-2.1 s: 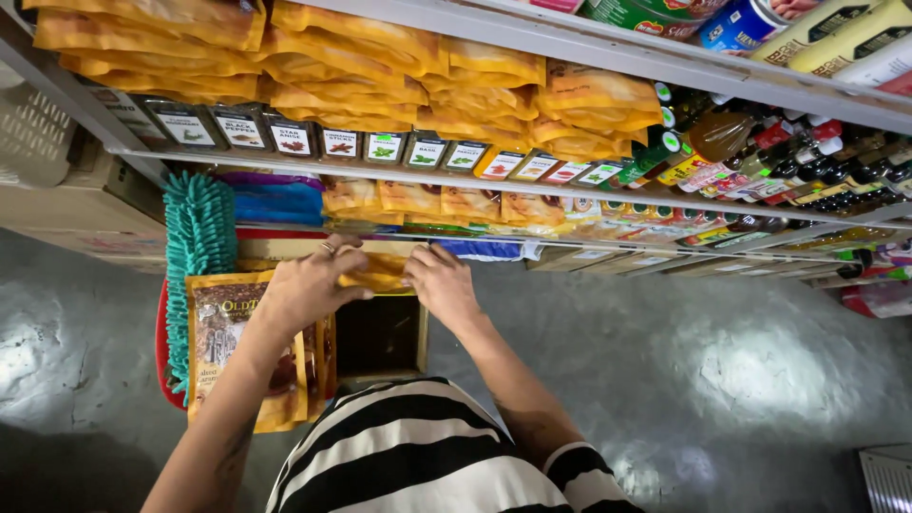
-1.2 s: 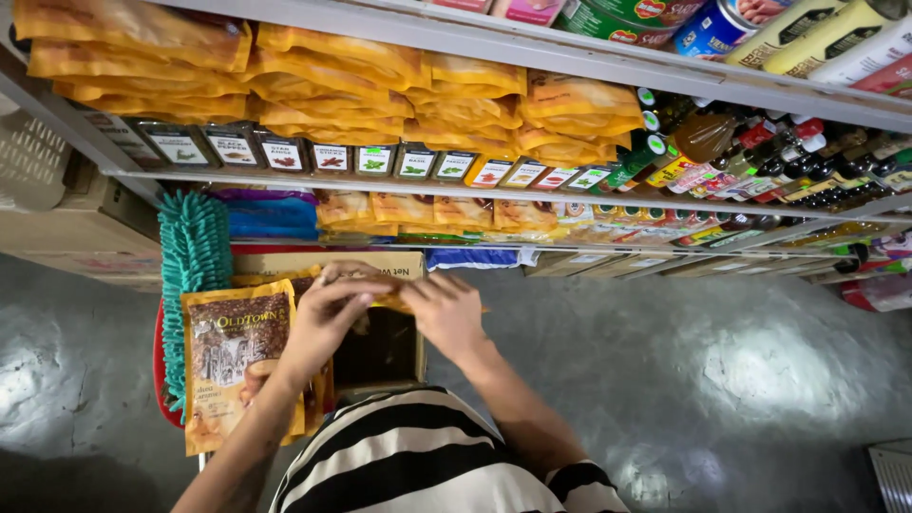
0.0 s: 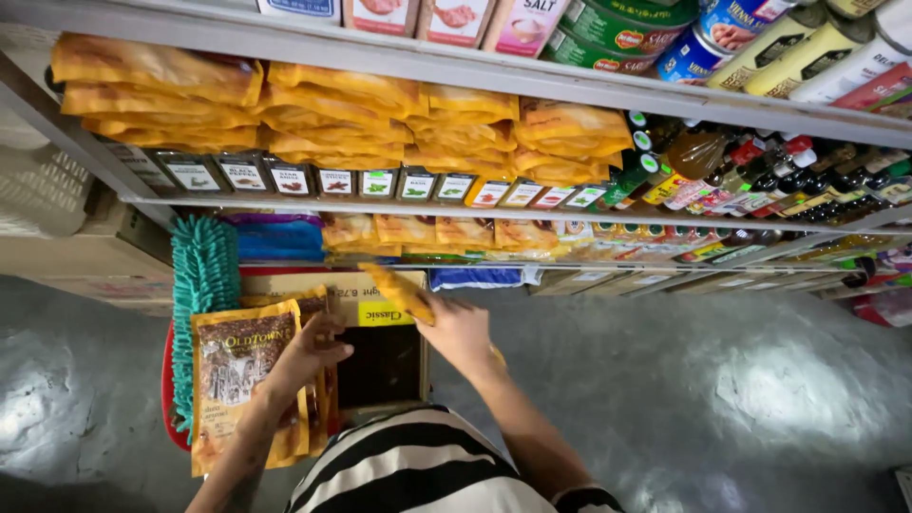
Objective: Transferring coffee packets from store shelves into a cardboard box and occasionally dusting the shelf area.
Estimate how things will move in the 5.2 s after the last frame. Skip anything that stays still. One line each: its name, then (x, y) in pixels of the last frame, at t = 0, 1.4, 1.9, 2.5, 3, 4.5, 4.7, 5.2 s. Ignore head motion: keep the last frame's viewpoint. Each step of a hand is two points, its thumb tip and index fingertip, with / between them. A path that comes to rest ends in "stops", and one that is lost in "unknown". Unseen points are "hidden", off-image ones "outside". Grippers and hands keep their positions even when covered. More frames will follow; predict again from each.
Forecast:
teal microfiber duster: (202, 296) (202, 296) (202, 296) (202, 296) (202, 296) (190, 319) (179, 321) (172, 335)
yellow OldTown coffee packet: (410, 299) (396, 299) (406, 316) (389, 367) (383, 363) (414, 358) stops
yellow OldTown coffee packet: (245, 382) (245, 382) (245, 382) (245, 382) (240, 374) (316, 360) (348, 364) (358, 369)
left hand: (347, 351)/(341, 327) (375, 311)/(375, 308) (349, 334)/(347, 325) (370, 400)/(352, 368) (215, 344)/(183, 339) (232, 365)/(182, 364) (219, 369)/(173, 367) (178, 399)/(155, 369)
right hand: (416, 312)/(423, 292) (430, 283)/(410, 297) (422, 319)/(430, 304) (400, 365)/(407, 340) (413, 357)/(421, 325) (374, 337)/(368, 331) (401, 341)/(389, 347) (400, 350)/(411, 343)

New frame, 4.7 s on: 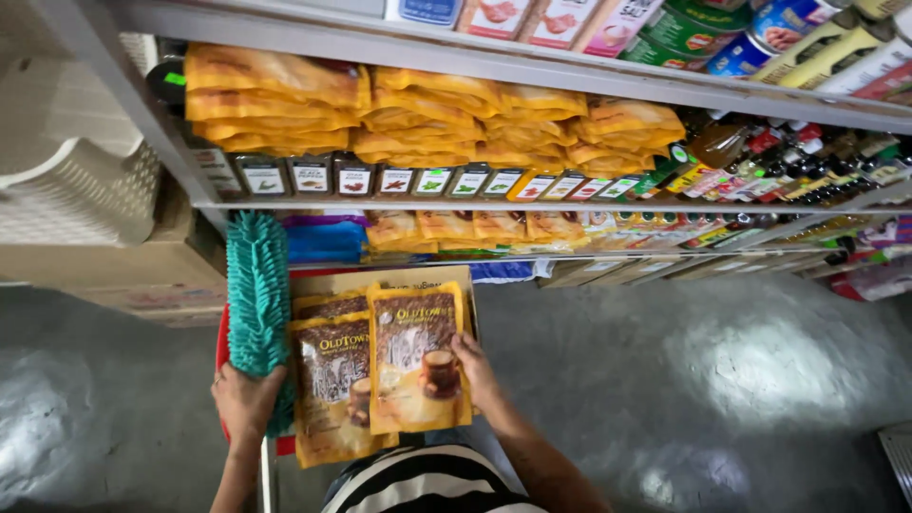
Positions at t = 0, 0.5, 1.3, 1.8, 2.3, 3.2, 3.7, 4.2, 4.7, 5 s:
teal microfiber duster: (258, 321) (269, 332) (607, 297) (712, 347) (701, 286) (717, 259) (718, 261) (751, 259) (733, 272) (687, 275)
left hand: (283, 368)/(238, 367) (261, 395)/(234, 367) (638, 384)/(629, 371) (644, 401)/(638, 388) (651, 346)/(648, 341) (698, 329)/(691, 324) (702, 324)/(694, 321) (692, 334)/(687, 330) (685, 341)/(678, 337) (659, 348)/(654, 344)
right hand: (457, 336)/(445, 342) (449, 346)/(457, 338) (633, 413)/(649, 373) (680, 407)/(679, 406) (675, 345)/(702, 328) (698, 295)/(718, 283) (694, 297)/(695, 298) (724, 289)/(723, 293) (710, 313)/(706, 319) (682, 324)/(679, 327)

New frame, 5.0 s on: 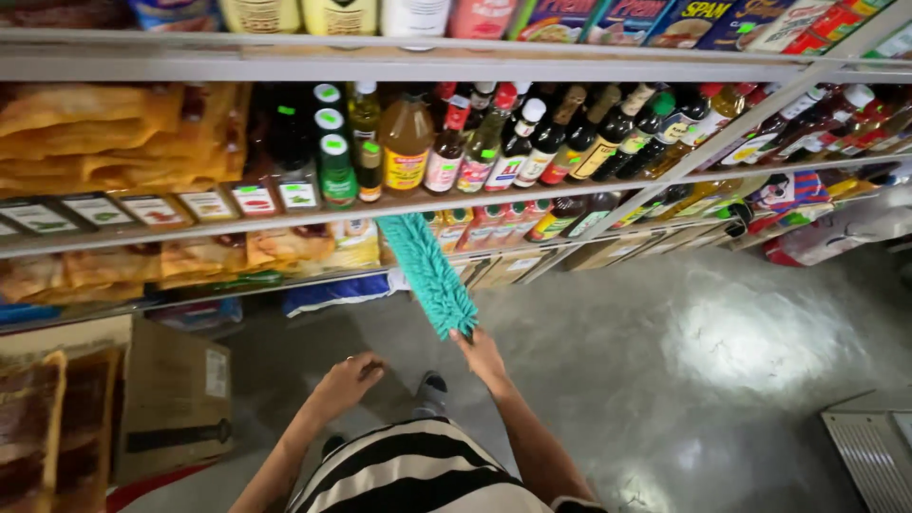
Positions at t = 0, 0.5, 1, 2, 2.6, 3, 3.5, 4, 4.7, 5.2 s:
teal microfiber duster: (430, 276) (376, 294) (352, 265) (239, 272) (181, 280) (208, 288) (98, 323) (47, 380) outside outside
open cardboard box: (128, 399) (128, 399) (128, 399) (128, 399) (128, 399) (128, 399) outside (20, 401) (22, 392) outside
left hand: (381, 371)/(383, 365) (328, 353)/(335, 354) (298, 324)/(306, 322) (259, 358)/(266, 363) (86, 370)/(97, 362) (52, 383)/(57, 372) outside outside outside outside
right hand: (451, 332)/(461, 335) (414, 365)/(429, 358) (396, 316)/(401, 296) (302, 306)/(305, 282) (222, 331)/(239, 323) (277, 349)/(284, 333) (224, 356)/(231, 345) (198, 383)/(208, 366) (79, 376)/(91, 357) (81, 449)/(84, 415)

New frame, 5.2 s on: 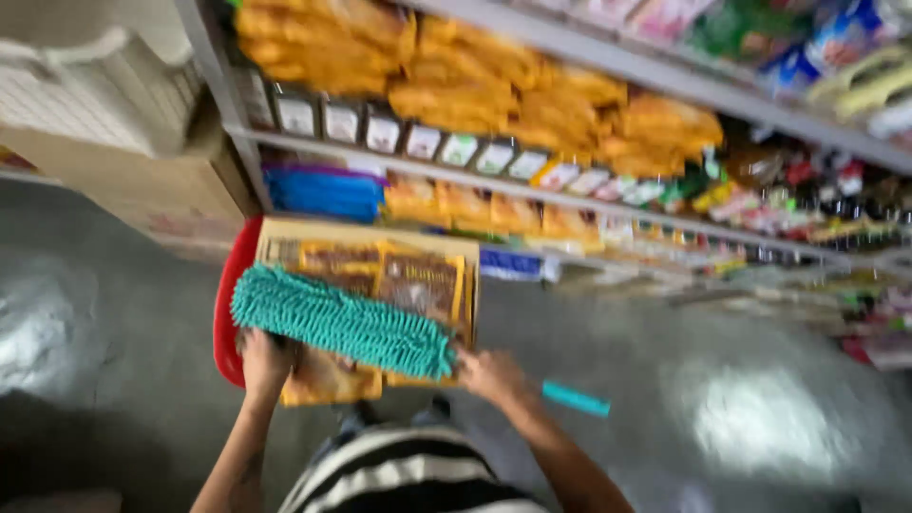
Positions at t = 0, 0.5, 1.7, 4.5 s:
teal microfiber duster: (346, 325) (504, 322) (455, 305) hidden
yellow OldTown coffee packet: (420, 296) (420, 296) (420, 296) (426, 342)
open cardboard box: (356, 292) (357, 314) stops
left hand: (291, 330)/(267, 320) (391, 348)/(373, 342) (387, 365)/(375, 366) (163, 213)/(150, 214)
right hand: (457, 371)/(453, 345) (523, 416)/(530, 411) (521, 387)/(527, 377) (463, 342)/(473, 342)

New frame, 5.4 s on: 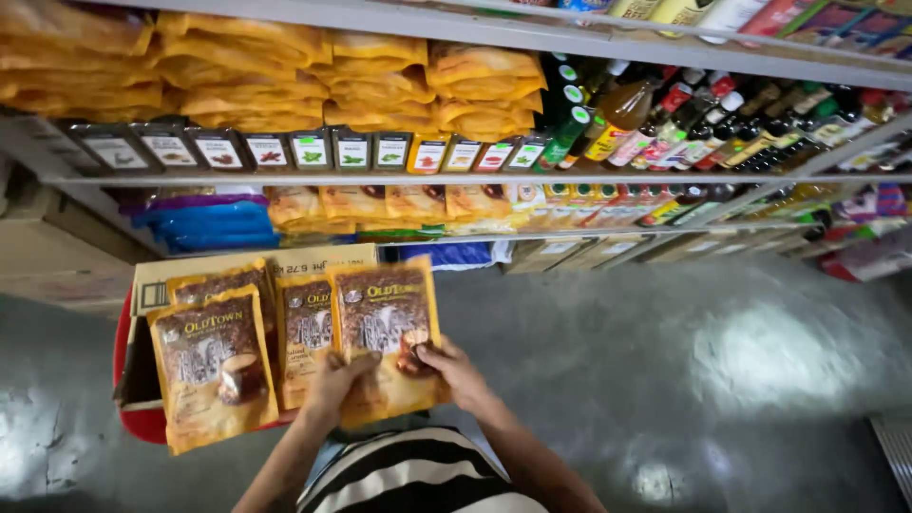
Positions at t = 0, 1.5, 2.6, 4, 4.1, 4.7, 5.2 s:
yellow OldTown coffee packet: (388, 336) (329, 247) hidden hidden hidden hidden hidden
yellow OldTown coffee packet: (214, 368) (214, 368) (214, 368) (329, 317) (330, 301) (358, 280) (348, 306)
left hand: (368, 366)/(371, 363) (293, 278)/(288, 252) (182, 270)/(174, 257) (282, 331)/(291, 296) (296, 326)/(297, 302) (280, 307)/(289, 303) (336, 284)/(335, 279)
right hand: (416, 351)/(406, 344) (347, 271)/(351, 251) (326, 259)/(321, 252) (348, 297)/(334, 282) (351, 301)/(345, 293) (373, 282)/(377, 261) (383, 262)/(380, 247)

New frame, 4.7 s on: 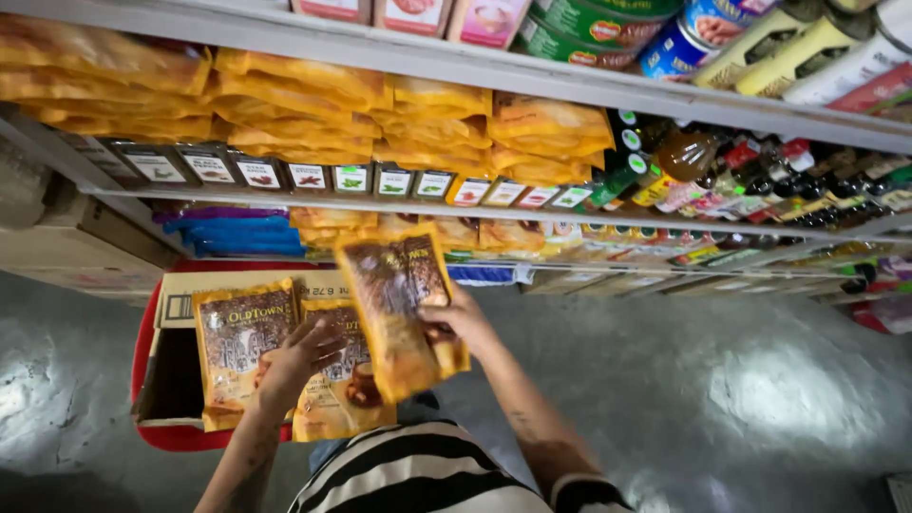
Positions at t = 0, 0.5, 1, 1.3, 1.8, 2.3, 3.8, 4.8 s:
yellow OldTown coffee packet: (342, 378) (342, 378) (342, 378) (342, 378) (342, 378) (342, 378) (342, 378) (367, 342)
yellow OldTown coffee packet: (403, 309) (395, 339) (395, 332) (383, 326) (420, 343) (398, 320) (410, 229) hidden
left hand: (322, 327)/(329, 321) (385, 317)/(383, 310) (386, 345)/(375, 340) (379, 336)/(369, 318) (377, 366)/(371, 327) (379, 340)/(383, 340) (367, 247)/(367, 240) (368, 360)/(356, 338)
right hand: (419, 313)/(423, 290) (432, 296)/(429, 278) (430, 300)/(410, 306) (415, 326)/(409, 318) (434, 351)/(426, 334) (422, 352)/(413, 329) (450, 229)/(449, 223) (404, 352)/(414, 329)

